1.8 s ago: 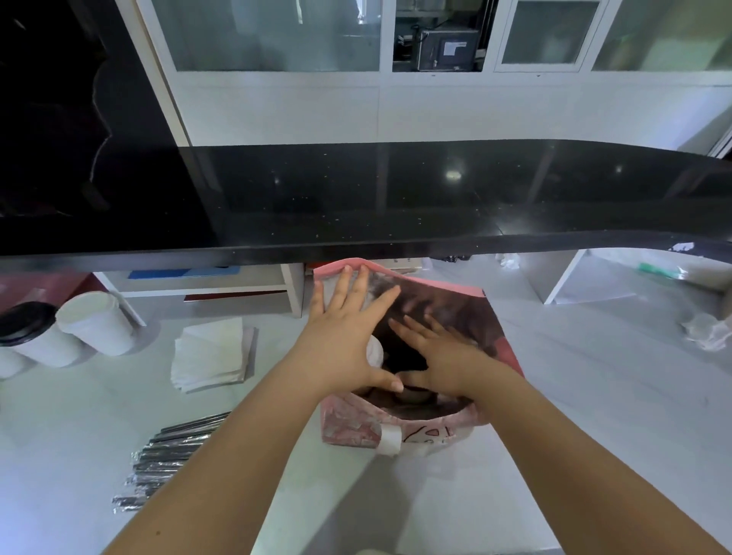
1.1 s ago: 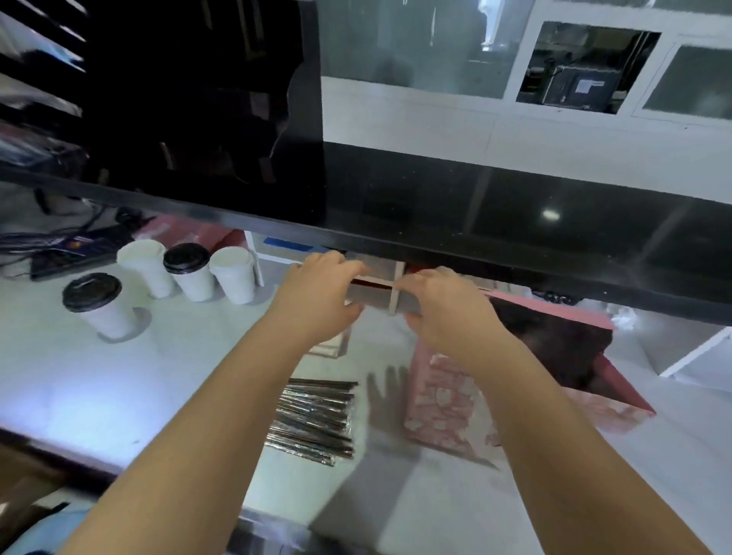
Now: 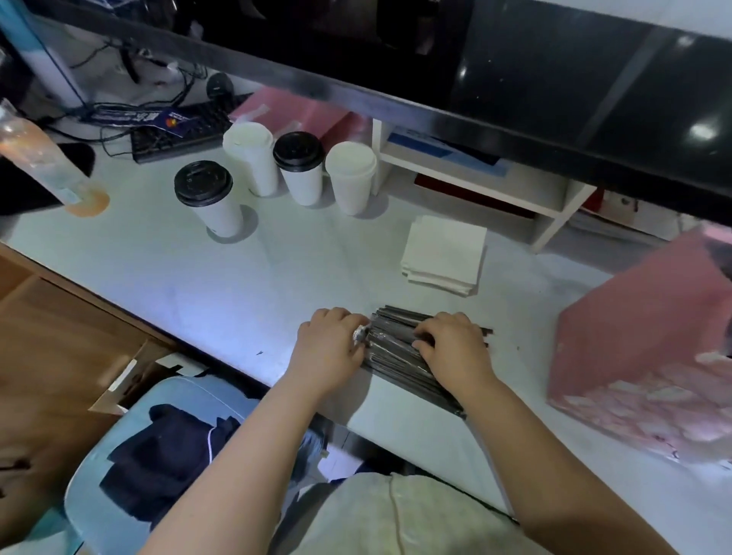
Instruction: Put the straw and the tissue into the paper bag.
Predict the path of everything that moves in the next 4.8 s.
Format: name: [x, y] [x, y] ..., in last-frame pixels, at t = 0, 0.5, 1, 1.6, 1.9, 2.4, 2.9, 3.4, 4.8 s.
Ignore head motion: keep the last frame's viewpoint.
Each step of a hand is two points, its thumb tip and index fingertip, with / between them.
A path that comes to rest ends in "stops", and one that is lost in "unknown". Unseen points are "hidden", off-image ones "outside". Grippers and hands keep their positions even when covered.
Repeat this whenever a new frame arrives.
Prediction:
pink cat-print paper bag: [652, 349] [652, 349] [652, 349] [652, 349] [652, 349] [652, 349] [651, 376] [664, 364] [664, 364]
black wrapped straws: [414, 325] [425, 318] [430, 325] [461, 271] [598, 141] outside outside hidden hidden
left hand: [361, 341]/[367, 318] [359, 321]/[367, 294] [370, 321]/[378, 295] [407, 277]/[418, 249] [518, 178]/[538, 144] outside outside [713, 297]/outside [396, 233]/[402, 215]
right hand: [414, 337]/[414, 331] [429, 330]/[437, 332] [429, 338]/[433, 336] [466, 289]/[465, 294] [600, 173]/[602, 178] outside outside outside [450, 225]/[447, 210]

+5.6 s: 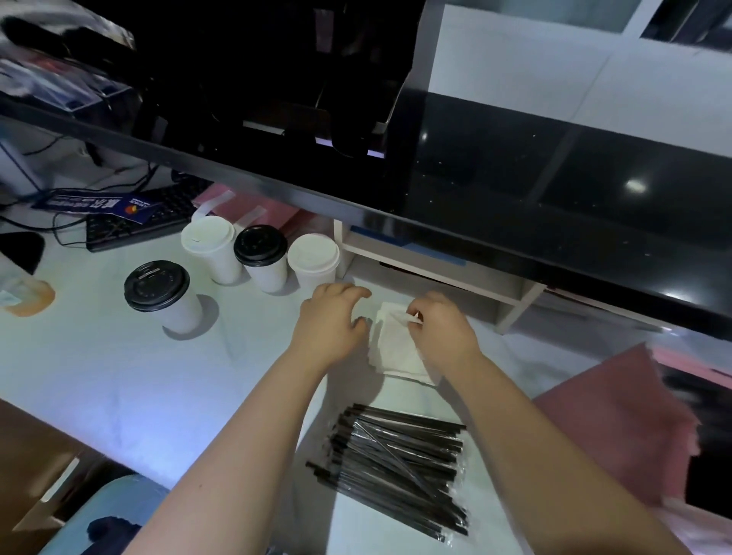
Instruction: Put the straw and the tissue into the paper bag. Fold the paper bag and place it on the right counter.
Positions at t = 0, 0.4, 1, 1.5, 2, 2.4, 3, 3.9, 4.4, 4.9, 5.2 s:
pink cat-print paper bag: [640, 441] [640, 441] [640, 441] [640, 441] [640, 441] [626, 459] [609, 446] [601, 450] [599, 454] [599, 452] [593, 448]
white tissue: [403, 341] [452, 280] outside outside outside outside hidden hidden hidden hidden hidden
left hand: [362, 317]/[367, 290] [392, 259]/[410, 218] outside [731, 457]/outside outside outside/[722, 444] [683, 449]/[678, 441] [654, 417]/[699, 424] outside outside [726, 447]/[691, 436]
right hand: [417, 321]/[409, 313] [487, 253]/[470, 252] outside outside outside outside outside outside outside outside outside

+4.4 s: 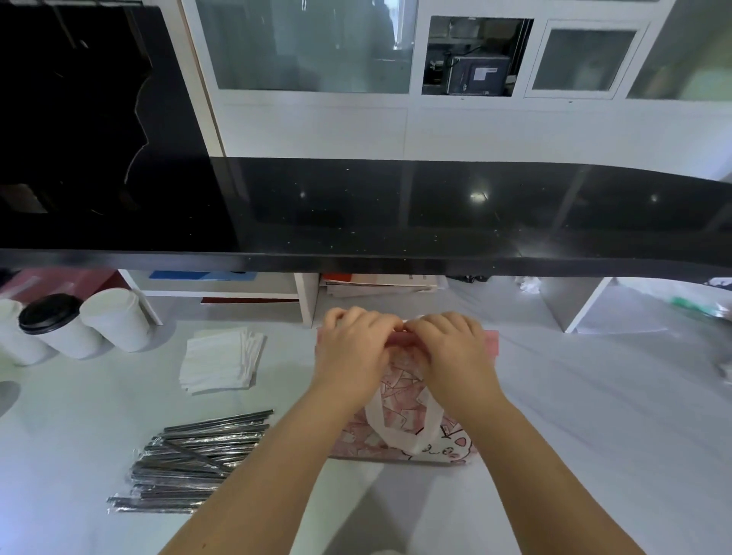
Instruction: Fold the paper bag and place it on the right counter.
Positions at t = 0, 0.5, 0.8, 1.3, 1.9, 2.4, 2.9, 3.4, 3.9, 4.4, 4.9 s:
pink cat-print paper bag: [403, 397] [405, 399] [401, 398] [400, 397] [396, 393] [399, 374] [495, 342] outside hidden hidden hidden
left hand: [398, 339]/[403, 326] [399, 337]/[393, 333] [375, 338]/[365, 340] [328, 343]/[331, 338] [323, 399]/[314, 373] [316, 420]/[320, 409] [384, 356]/[390, 336] outside unknown
right hand: [406, 348]/[406, 330] [426, 343]/[423, 338] [438, 345]/[439, 349] [479, 352]/[470, 347] [469, 401]/[484, 356] [461, 423]/[458, 412] [597, 429]/[590, 413] unknown

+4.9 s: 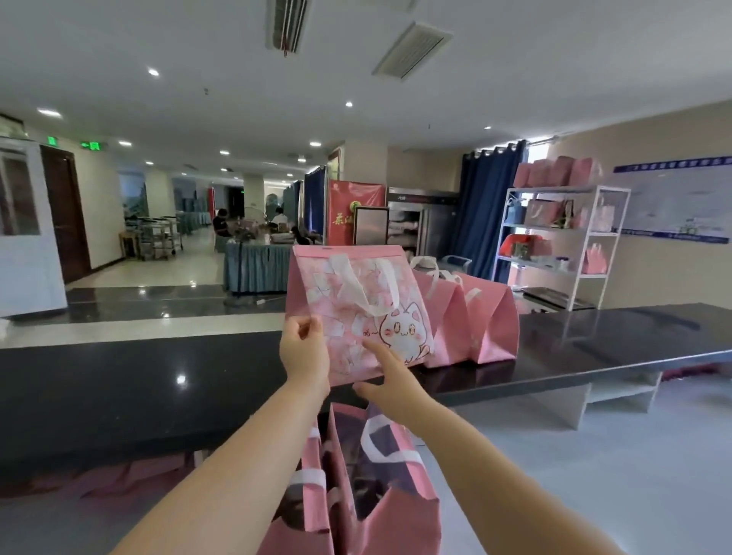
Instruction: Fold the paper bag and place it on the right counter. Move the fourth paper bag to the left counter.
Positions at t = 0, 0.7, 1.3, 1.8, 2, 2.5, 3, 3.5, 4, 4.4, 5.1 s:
pink cat-print paper bag: [358, 311] [374, 323] [381, 327] [384, 324] stops
pink cat-print paper bag: [300, 503] [300, 503] [300, 503] [300, 503] [300, 503] [300, 503] [300, 503] [300, 503] [296, 515] [304, 527] outside
left hand: [312, 317]/[317, 321] [379, 338]/[378, 332] [382, 337]/[374, 329] [375, 352]/[368, 352] [379, 351]/[374, 350] [363, 344]/[359, 329] [313, 446]/[312, 424] outside/[224, 532] outside outside outside/[194, 533]
right hand: [354, 386]/[361, 341] [392, 363]/[390, 342] [402, 339]/[401, 332] [417, 349]/[414, 346] [423, 350]/[418, 346] [390, 348]/[387, 336] [369, 441]/[357, 420] outside/[313, 537] outside outside outside

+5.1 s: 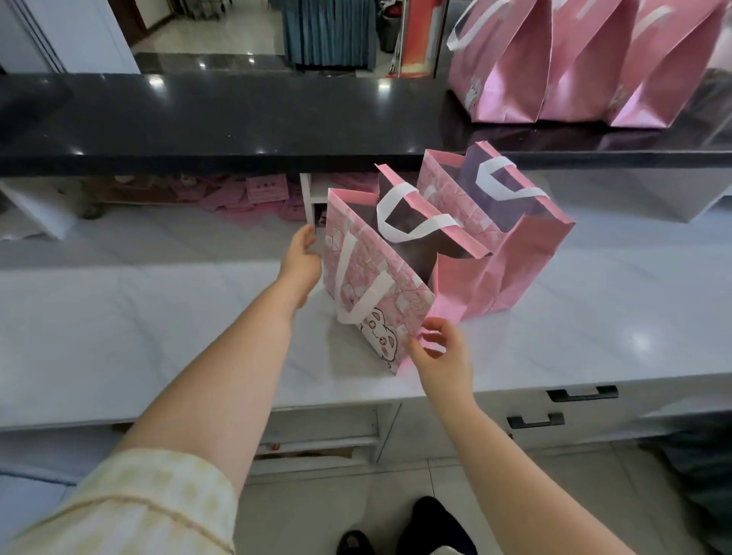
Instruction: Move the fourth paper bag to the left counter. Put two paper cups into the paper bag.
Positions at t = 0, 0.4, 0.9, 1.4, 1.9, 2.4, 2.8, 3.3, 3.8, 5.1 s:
pink cat-print paper bag: [395, 275] [354, 272] [251, 290] [31, 468] outside hidden hidden outside outside outside
left hand: [314, 257]/[313, 227] [280, 269]/[280, 263] [172, 345]/[172, 333] outside unknown
right hand: [404, 332]/[419, 324] [406, 320]/[411, 313] [329, 273]/[325, 264] [120, 365]/[104, 360] outside outside outside outside unknown

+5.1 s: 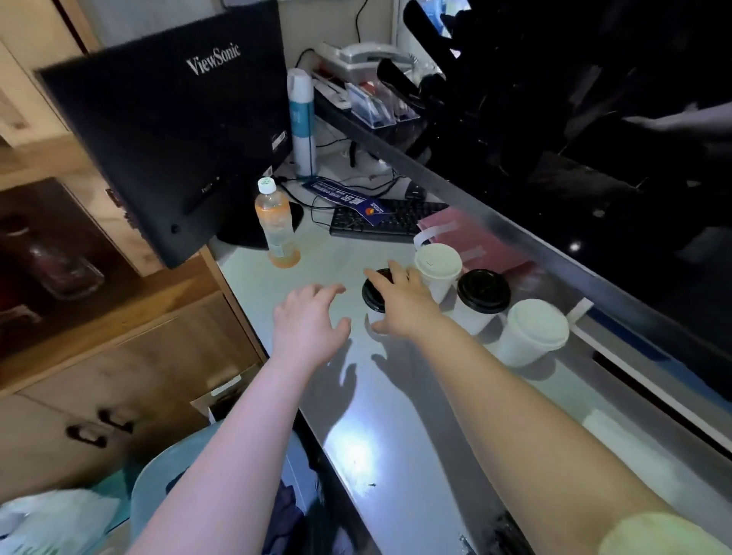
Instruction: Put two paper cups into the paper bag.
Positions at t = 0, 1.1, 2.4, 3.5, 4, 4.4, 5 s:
white paper cup with black lid: [385, 298] outside outside outside outside hidden hidden
left hand: [345, 316]/[341, 285] outside unknown

